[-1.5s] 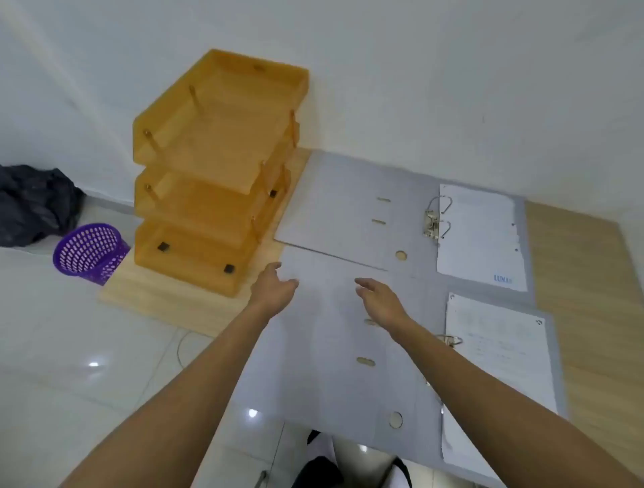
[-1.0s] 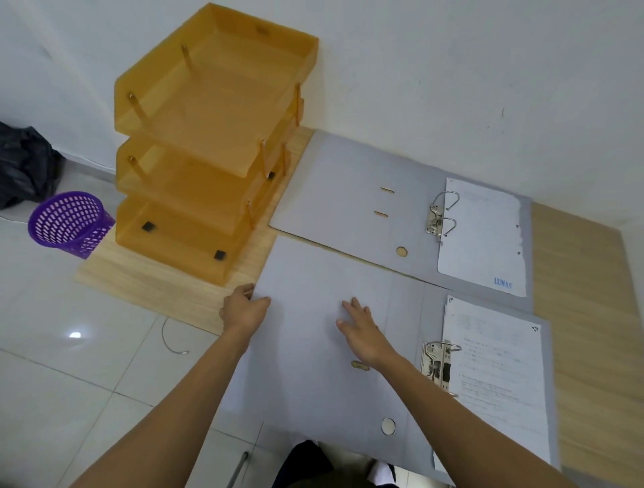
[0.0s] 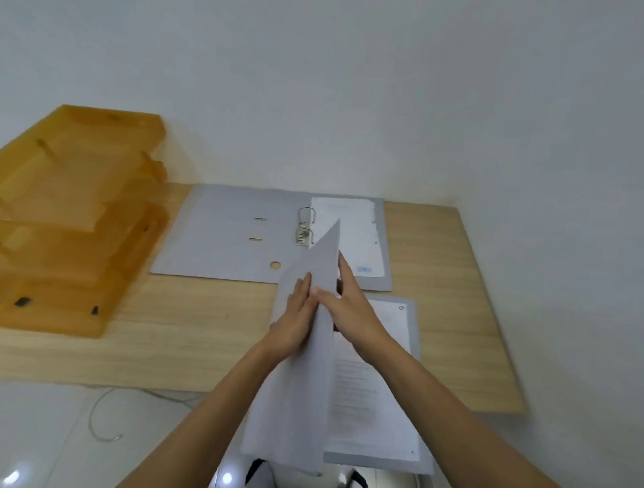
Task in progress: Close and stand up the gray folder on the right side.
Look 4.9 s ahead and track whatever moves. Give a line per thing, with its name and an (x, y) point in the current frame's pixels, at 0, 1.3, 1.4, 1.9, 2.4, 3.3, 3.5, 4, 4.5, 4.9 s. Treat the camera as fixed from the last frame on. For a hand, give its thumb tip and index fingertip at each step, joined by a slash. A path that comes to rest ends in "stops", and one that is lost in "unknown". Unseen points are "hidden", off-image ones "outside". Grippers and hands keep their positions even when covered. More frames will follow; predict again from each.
gray lever arch folder: (337, 372) (373, 372) (373, 375) (404, 346) (446, 267) (540, 214) (549, 206) (559, 187) (560, 185) (390, 188)
left hand: (318, 283)/(311, 268) (340, 376)/(304, 368) (344, 377)/(307, 370) (365, 301)/(390, 323) (452, 281)/(448, 261) (510, 276)/(481, 215) (514, 265)/(490, 209) (528, 243)/(499, 193) (535, 234)/(504, 193) (504, 237)/(495, 223)
right hand: (312, 284)/(329, 245) (384, 392)/(387, 353) (378, 383)/(386, 354) (405, 320)/(417, 315) (454, 246)/(473, 227) (530, 260)/(532, 254) (537, 247)/(534, 247) (541, 246)/(539, 237) (531, 246)/(538, 231) (515, 250)/(514, 238)

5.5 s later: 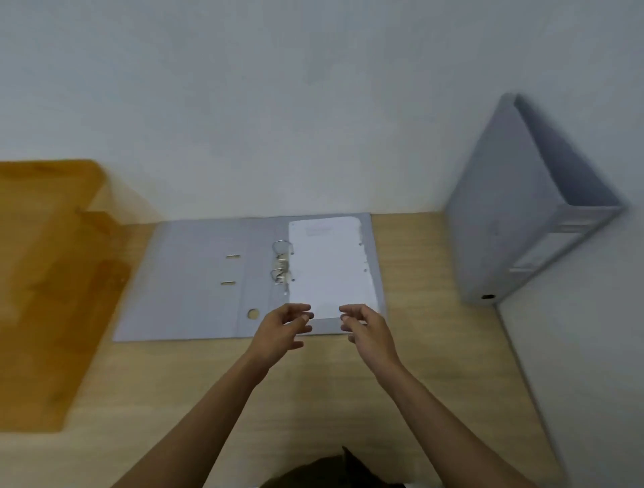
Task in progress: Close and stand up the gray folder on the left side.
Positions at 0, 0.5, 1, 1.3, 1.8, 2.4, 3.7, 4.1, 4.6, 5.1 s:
gray lever arch folder: (257, 277) (257, 277) (261, 287) (270, 303) (264, 308) (258, 305) (324, 315) (321, 319) (342, 312) (363, 256)
left hand: (305, 315)/(310, 309) (190, 337)/(196, 332) (154, 357)/(149, 351) (152, 358)/(121, 357) (121, 337)/(123, 324) (140, 260)/(164, 244) (281, 336)/(259, 328) (289, 338)/(267, 334) (295, 293)/(324, 302) (382, 283)/(372, 261)
right hand: (346, 317)/(337, 312) (230, 327)/(228, 317) (223, 343)/(231, 318) (244, 370)/(249, 343) (161, 349)/(170, 325) (140, 268)/(151, 247) (328, 329)/(335, 296) (326, 340)/(335, 309) (333, 288)/(347, 281) (375, 248)/(389, 225)

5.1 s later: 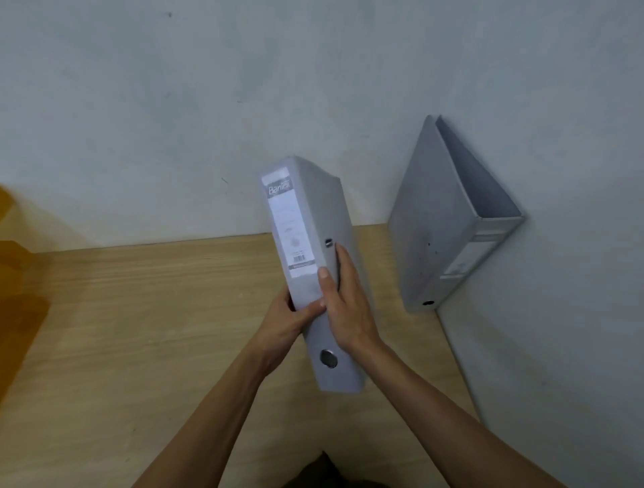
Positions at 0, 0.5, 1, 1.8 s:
gray lever arch folder: (317, 272) (385, 258) (430, 246) (425, 221)
left hand: (329, 301)/(322, 278) (394, 321)/(379, 283) (431, 305)/(401, 247) (427, 275)/(401, 229)
right hand: (320, 267)/(337, 242) (403, 305)/(411, 269) (447, 292)/(448, 277) (442, 262)/(433, 272)

